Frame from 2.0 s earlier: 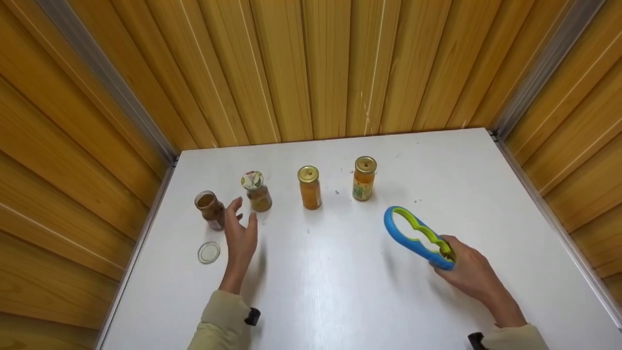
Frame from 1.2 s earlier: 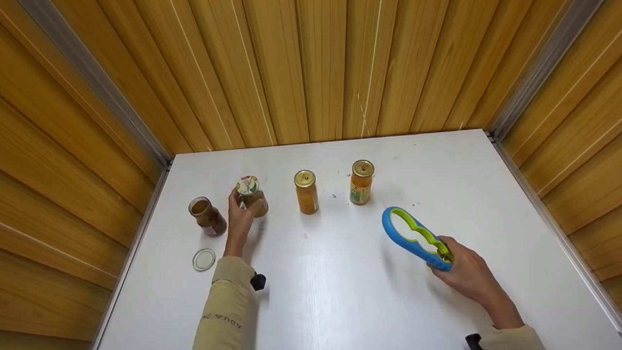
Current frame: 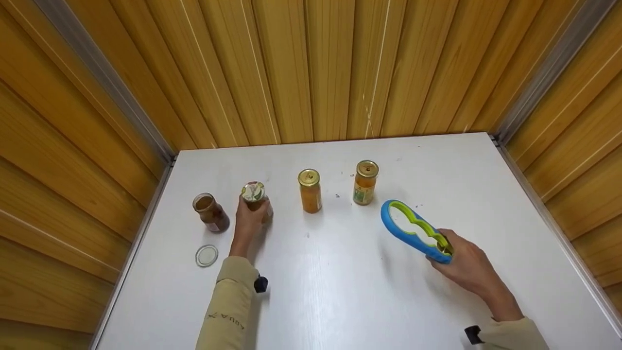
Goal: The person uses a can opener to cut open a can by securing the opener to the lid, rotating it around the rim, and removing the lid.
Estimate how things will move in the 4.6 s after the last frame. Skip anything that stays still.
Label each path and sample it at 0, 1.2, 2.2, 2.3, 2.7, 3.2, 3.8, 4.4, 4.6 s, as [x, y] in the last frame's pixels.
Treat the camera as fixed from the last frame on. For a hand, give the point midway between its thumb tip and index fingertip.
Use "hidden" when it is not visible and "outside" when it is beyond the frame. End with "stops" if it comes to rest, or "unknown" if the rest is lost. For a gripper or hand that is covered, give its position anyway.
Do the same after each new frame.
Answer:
blue and green jar opener: [417, 231] [412, 226] [392, 228] [389, 229] [372, 235] [361, 245] [361, 249] stops
glass jar with yellowish contents: [257, 203] [277, 233] [332, 254] [338, 256] [354, 261] [361, 263] [363, 267] hidden hidden
white patterned jar lid: [253, 191] [273, 221] [331, 242] [338, 243] [354, 250] [362, 251] stops
left hand: [263, 199] [284, 229] [342, 251] [348, 252] [366, 255] [373, 258] [375, 259] stops
right hand: [439, 250] [438, 247] [420, 248] [416, 248] [399, 251] [390, 256] [391, 259] [392, 267] [393, 272]

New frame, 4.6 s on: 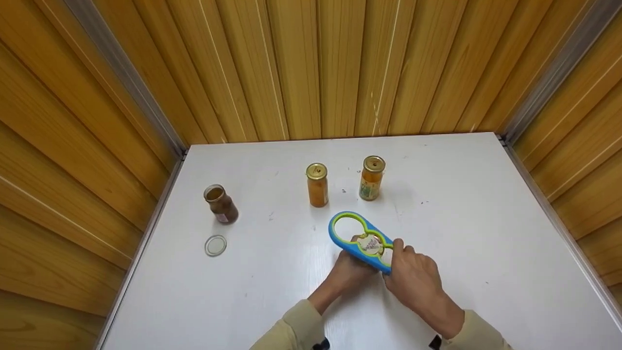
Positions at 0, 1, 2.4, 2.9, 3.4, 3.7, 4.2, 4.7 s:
blue and green jar opener: [363, 242] [361, 250] [354, 281] [347, 303] [352, 288] [369, 269] [389, 259] [393, 257]
glass jar with yellowish contents: hidden hidden hidden hidden hidden [336, 309] [324, 308] [311, 299]
white patterned jar lid: [369, 245] [366, 253] [359, 280] [354, 298] [358, 284] [374, 270] [394, 260] [397, 258]
left hand: [383, 253] [379, 264] [375, 291] unknown
right hand: [397, 264] [396, 277] [388, 279] [375, 288] [378, 282] [391, 271] [409, 265] [412, 264]

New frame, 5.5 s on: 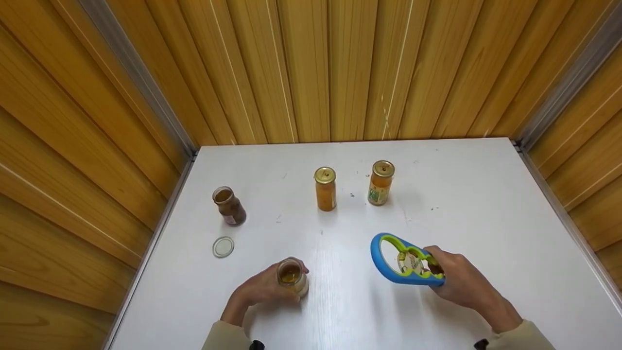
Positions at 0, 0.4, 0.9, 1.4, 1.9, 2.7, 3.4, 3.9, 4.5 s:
blue and green jar opener: [407, 261] [409, 260] [412, 258] [416, 257] [421, 254] [430, 254] [434, 254] [438, 252] [432, 249]
glass jar with yellowish contents: [293, 278] [285, 261] [281, 237] [276, 220] [274, 208] [272, 194] stops
white patterned jar lid: [411, 262] [413, 262] [416, 259] [420, 258] [425, 256] [432, 255] [437, 255] [441, 253] [435, 250]
left hand: [308, 288] [300, 269] [292, 239] [287, 220] [286, 209] [279, 198] [277, 197] [276, 202] [278, 213]
right hand: [427, 272] [429, 271] [432, 270] [436, 269] [440, 268] [449, 269] [454, 270] [457, 269] [452, 266]

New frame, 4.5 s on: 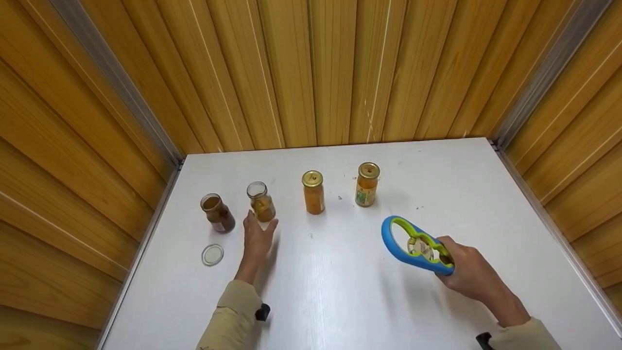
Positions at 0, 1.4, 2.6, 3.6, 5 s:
blue and green jar opener: [418, 246] [387, 252] [362, 272] [361, 275] [366, 263]
white patterned jar lid: [421, 247] [391, 253] [367, 273] [365, 276] [355, 267]
left hand: [267, 218] [333, 238] [369, 263] [370, 267] [357, 255]
right hand: [437, 262] [409, 262] [384, 280] [382, 280] [387, 271]

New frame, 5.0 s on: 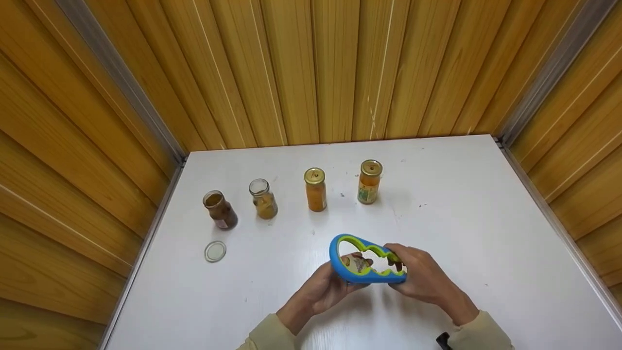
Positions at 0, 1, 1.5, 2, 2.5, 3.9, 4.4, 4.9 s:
blue and green jar opener: [367, 261] [384, 254] [390, 253] [396, 254] [404, 254] [409, 255] [413, 254] [418, 252]
white patterned jar lid: [357, 264] [318, 262] [290, 250] [274, 243] [266, 240] stops
left hand: [359, 253] [325, 255] [296, 242] [280, 235] [275, 235] [274, 241] [274, 239] [272, 233]
right hand: [388, 268] [404, 265] [411, 264] [419, 266] [427, 267] [433, 268] [436, 268] [441, 267]

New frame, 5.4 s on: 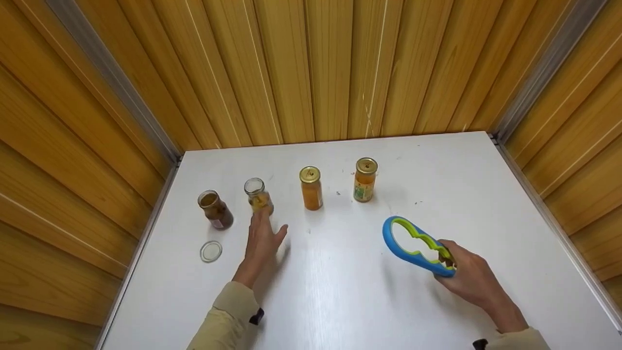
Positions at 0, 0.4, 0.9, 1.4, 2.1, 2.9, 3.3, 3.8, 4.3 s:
blue and green jar opener: [419, 247] [422, 246] [423, 243] [421, 241] [415, 238] [403, 229] [395, 226] [385, 224] [371, 223]
orange jar with gold lid: [311, 188] [311, 188] [311, 188] [311, 188] [311, 188] [313, 194] [317, 205] [326, 220] [336, 235]
left hand: [284, 219] [297, 206] [305, 196] [312, 189] [319, 183] [323, 190] [327, 200] [339, 216] [350, 231]
right hand: [441, 262] [445, 261] [446, 259] [442, 257] [436, 254] [425, 245] [419, 242] [409, 240] [398, 238]

